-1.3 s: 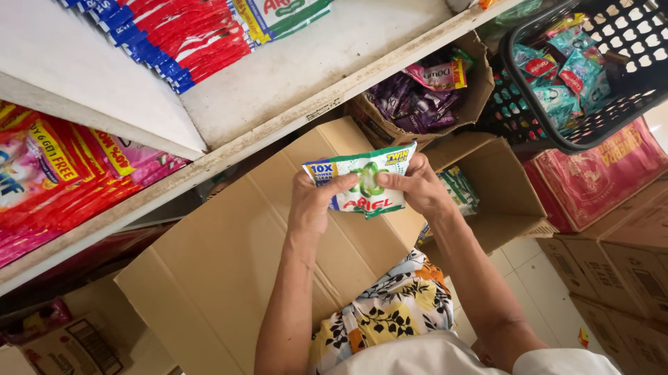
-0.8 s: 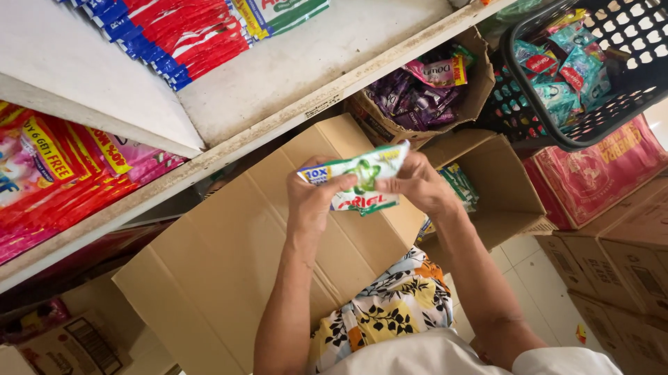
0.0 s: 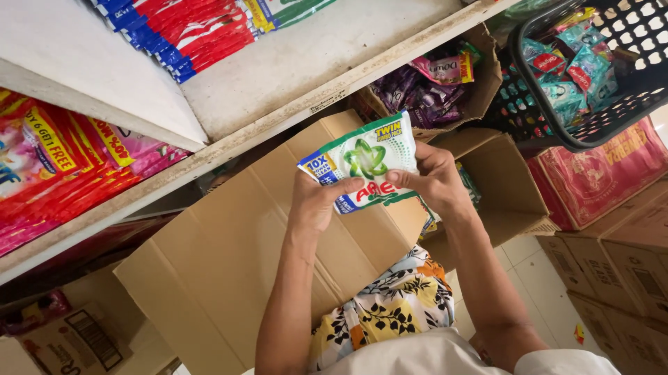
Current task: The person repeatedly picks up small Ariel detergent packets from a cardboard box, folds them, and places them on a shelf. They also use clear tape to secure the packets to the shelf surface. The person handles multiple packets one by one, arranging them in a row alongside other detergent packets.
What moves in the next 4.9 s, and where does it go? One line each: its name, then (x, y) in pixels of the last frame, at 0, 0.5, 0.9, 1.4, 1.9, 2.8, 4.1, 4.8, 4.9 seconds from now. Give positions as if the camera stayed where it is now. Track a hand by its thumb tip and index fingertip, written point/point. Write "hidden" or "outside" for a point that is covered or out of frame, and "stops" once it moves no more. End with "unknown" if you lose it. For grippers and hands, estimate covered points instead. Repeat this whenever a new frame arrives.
small green and white Ariel detergent packet: (363, 165) (356, 166) (362, 163) (363, 164) (362, 160) (348, 156) outside outside outside
left hand: (362, 183)/(355, 154) (358, 187)/(350, 153) (354, 191)/(348, 154) (337, 174)/(340, 167) (326, 166)/(332, 159) (309, 148)/(317, 140) (279, 27)/(276, 19) (263, 29)/(259, 16) (262, 30)/(258, 17)
right hand: (387, 175)/(385, 155) (384, 175)/(381, 154) (373, 171)/(382, 137) (392, 154)/(384, 140) (395, 147)/(385, 141) (380, 161)/(369, 136) outside outside outside

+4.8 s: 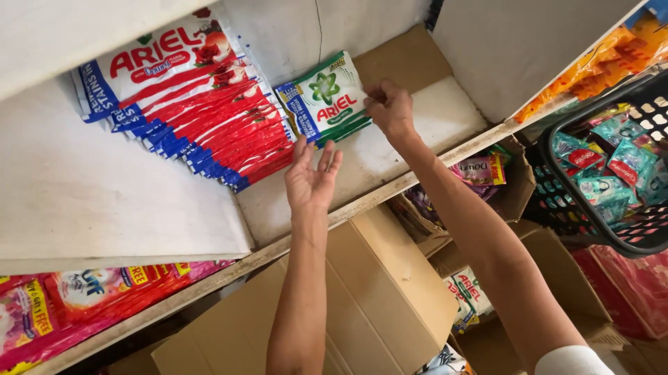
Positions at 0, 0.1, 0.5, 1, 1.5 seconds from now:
left hand: (305, 149)/(302, 137) (304, 149)/(301, 138) (302, 152)/(302, 142) (304, 154)/(306, 148) (336, 147)/(309, 112)
right hand: (366, 100)/(366, 90) (366, 101)/(365, 92) (365, 104)/(363, 95) (354, 113)/(350, 91) (340, 124)/(343, 87)

